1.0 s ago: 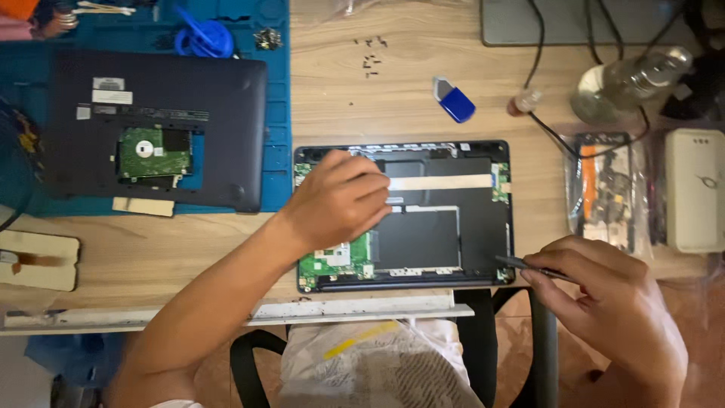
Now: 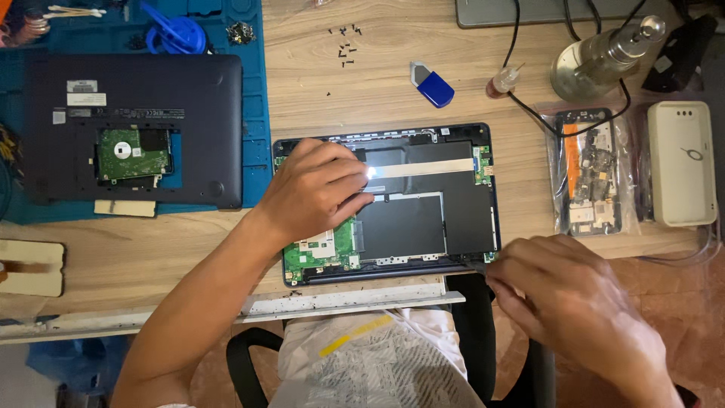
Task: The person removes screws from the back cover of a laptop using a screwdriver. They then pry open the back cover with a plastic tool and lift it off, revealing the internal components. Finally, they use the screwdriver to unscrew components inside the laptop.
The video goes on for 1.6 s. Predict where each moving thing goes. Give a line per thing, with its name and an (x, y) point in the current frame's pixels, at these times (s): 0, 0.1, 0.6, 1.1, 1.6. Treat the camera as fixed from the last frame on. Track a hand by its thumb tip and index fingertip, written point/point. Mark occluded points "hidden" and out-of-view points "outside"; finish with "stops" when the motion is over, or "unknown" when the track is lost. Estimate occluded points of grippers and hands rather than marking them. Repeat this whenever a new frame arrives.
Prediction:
right hand: (491, 283)/(495, 282) (480, 284)/(496, 285) (518, 296)/(492, 298) (489, 283)/(485, 258) (478, 281)/(484, 258)

